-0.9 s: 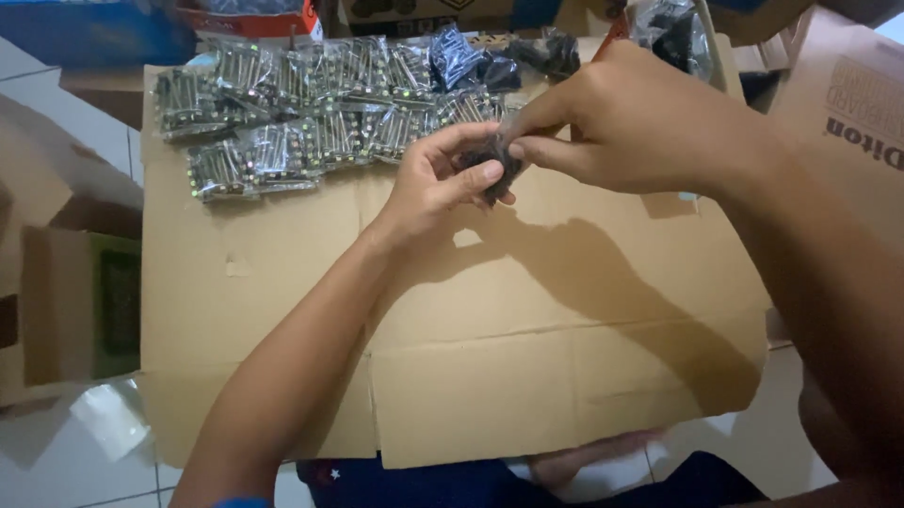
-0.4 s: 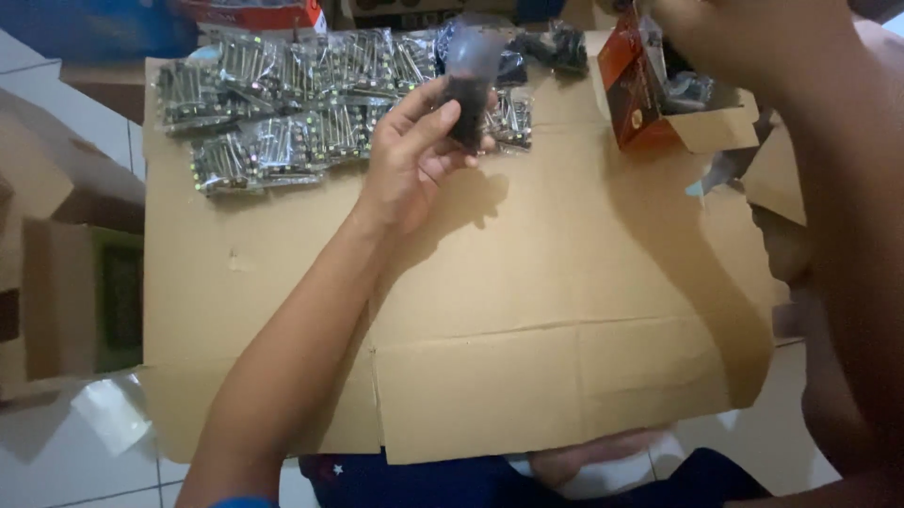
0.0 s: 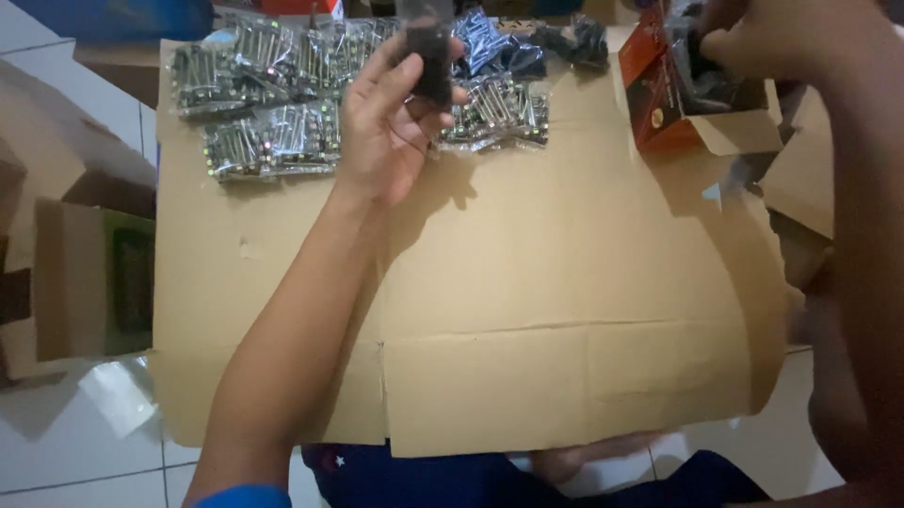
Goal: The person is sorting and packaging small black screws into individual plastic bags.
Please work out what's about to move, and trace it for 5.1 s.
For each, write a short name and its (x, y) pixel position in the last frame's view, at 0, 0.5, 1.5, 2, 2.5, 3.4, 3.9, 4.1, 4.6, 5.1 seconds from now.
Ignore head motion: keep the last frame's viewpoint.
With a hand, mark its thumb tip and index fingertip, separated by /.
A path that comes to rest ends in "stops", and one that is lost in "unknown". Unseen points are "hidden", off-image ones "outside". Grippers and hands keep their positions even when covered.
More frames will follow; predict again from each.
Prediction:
small clear plastic bag of black screws: (428, 51) (431, 51) (449, 62) (456, 65) (461, 66) (468, 73) (483, 82) (507, 110) (520, 137) (517, 132)
left hand: (414, 68)/(426, 24) (420, 73)/(431, 33) (435, 86)/(448, 45) (441, 88)/(455, 50) (446, 90)/(457, 51) (448, 99)/(458, 58) (470, 106)/(481, 62) (494, 142)/(504, 92) (512, 166)/(525, 114) (509, 156)/(521, 105)
right hand: (728, 49)/(715, 33) (622, 75)/(636, 48) (698, 49)/(703, 30) (691, 40)/(707, 9) (698, 72)/(691, 39) (697, 68)/(709, 44) (728, 21)/(724, 15) (664, 23)/(650, 15) (559, 75)/(558, 54) (565, 94)/(554, 75)

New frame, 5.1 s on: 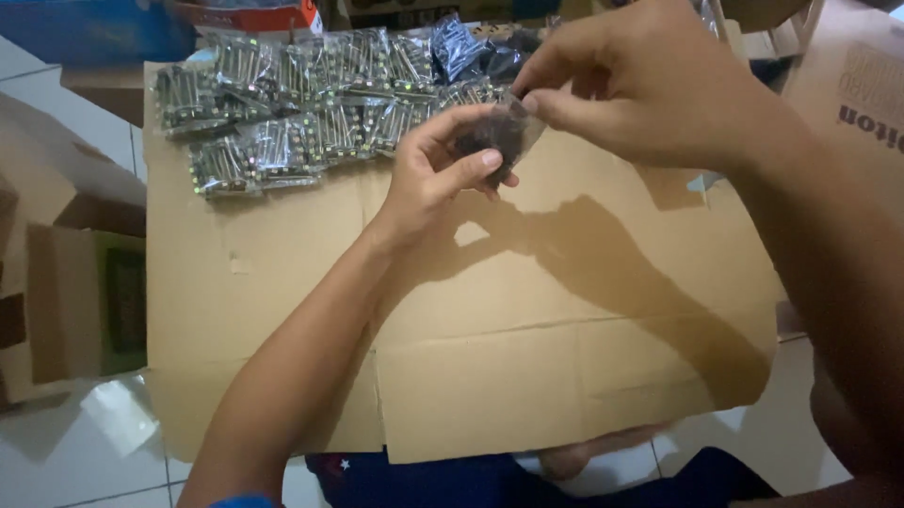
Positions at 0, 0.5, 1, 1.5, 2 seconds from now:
right hand: (541, 102)/(530, 83) (537, 144)/(508, 128) (546, 106)/(547, 102) (532, 99)/(515, 75) (536, 80)/(522, 57)

